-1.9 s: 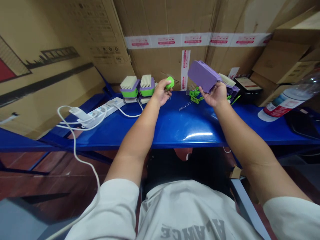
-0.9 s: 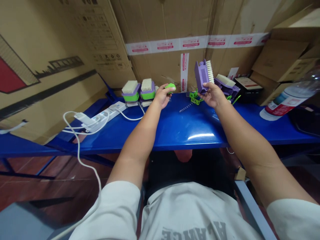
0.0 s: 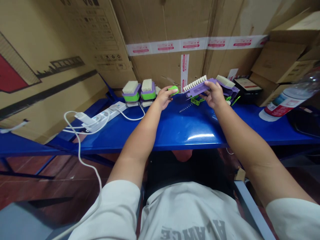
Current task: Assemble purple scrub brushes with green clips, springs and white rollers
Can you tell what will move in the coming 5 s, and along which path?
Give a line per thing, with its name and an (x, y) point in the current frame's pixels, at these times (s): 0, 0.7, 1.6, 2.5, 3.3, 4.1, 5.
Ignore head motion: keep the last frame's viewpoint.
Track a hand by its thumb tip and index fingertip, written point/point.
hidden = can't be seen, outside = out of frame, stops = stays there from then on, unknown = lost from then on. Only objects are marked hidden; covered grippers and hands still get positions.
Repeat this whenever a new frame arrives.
purple scrub brush with white bristles: (198, 87) (198, 86) (196, 86) (193, 88) stops
green plastic brush insert: (174, 90) (178, 95) (182, 96) (180, 97) (178, 97) stops
left hand: (178, 90)/(174, 88) (182, 97)/(178, 91) (185, 97)/(181, 92) (186, 97)/(183, 88) (183, 100)/(181, 87) stops
right hand: (203, 81)/(209, 81) (205, 78)/(206, 83) (204, 79)/(205, 83) (199, 85)/(202, 82) (196, 91)/(200, 81) stops

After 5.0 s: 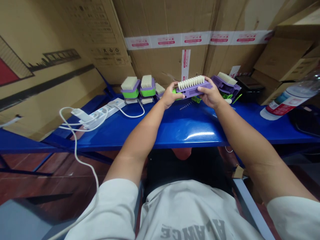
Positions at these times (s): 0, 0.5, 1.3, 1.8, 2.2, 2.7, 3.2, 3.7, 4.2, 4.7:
purple scrub brush with white bristles: (193, 87) (192, 84) (187, 79) (189, 88) (188, 89) (188, 90) (189, 90) (191, 86) stops
green plastic brush insert: (177, 95) (176, 92) (171, 89) (173, 92) (173, 94) (174, 95) (174, 95) (176, 89) stops
left hand: (182, 98)/(180, 84) (183, 93)/(178, 81) (177, 90)/(172, 78) (179, 97)/(176, 83) (179, 99)/(177, 86) (181, 100)/(178, 86) (181, 101)/(178, 85) (180, 96)/(177, 82) stops
right hand: (196, 89)/(200, 78) (202, 80)/(207, 71) (225, 48)/(216, 60) (195, 83)/(195, 81) (193, 84)/(196, 82) (194, 83)/(196, 84) (195, 84)/(197, 83) (200, 79)/(198, 80) stops

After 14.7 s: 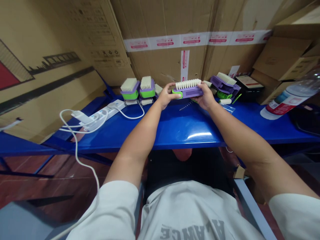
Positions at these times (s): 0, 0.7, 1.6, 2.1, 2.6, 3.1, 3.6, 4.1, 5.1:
purple scrub brush with white bristles: (189, 89) (189, 89) (186, 91) (186, 91) (186, 91) (186, 92) (185, 92) (182, 88) (181, 87)
green plastic brush insert: (177, 93) (178, 93) (177, 100) (177, 101) (177, 101) hidden hidden hidden hidden
metal spring with green clip: (189, 105) (189, 105) (189, 105) (189, 105) (189, 105) (189, 105) (189, 105) (189, 105) (197, 102)
left hand: (179, 98)/(176, 85) (179, 98)/(176, 85) (183, 99)/(179, 85) (183, 99)/(179, 85) (183, 99)/(179, 84) (182, 105)/(182, 86) (182, 104)/(183, 85) (183, 100)/(178, 81) (184, 98)/(177, 80)
right hand: (196, 83)/(198, 84) (197, 83)/(198, 84) (193, 83)/(194, 84) (193, 84)/(194, 84) (192, 84)/(194, 84) (184, 93)/(188, 83) (181, 100)/(182, 80) (192, 100)/(193, 98) (195, 96)/(197, 91)

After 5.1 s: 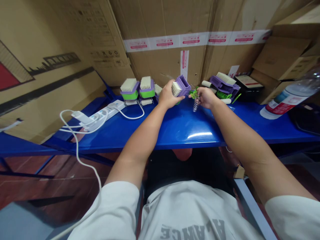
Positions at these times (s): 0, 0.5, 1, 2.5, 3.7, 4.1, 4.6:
metal spring with green clip: (197, 102) (197, 93) (198, 86) (204, 81) (207, 79) stops
right hand: (194, 95)/(196, 91) (195, 89)/(199, 86) (197, 82)/(201, 80) (206, 73)/(209, 75) (213, 71)/(215, 72) (222, 66)/(222, 68) (218, 68)/(219, 70)

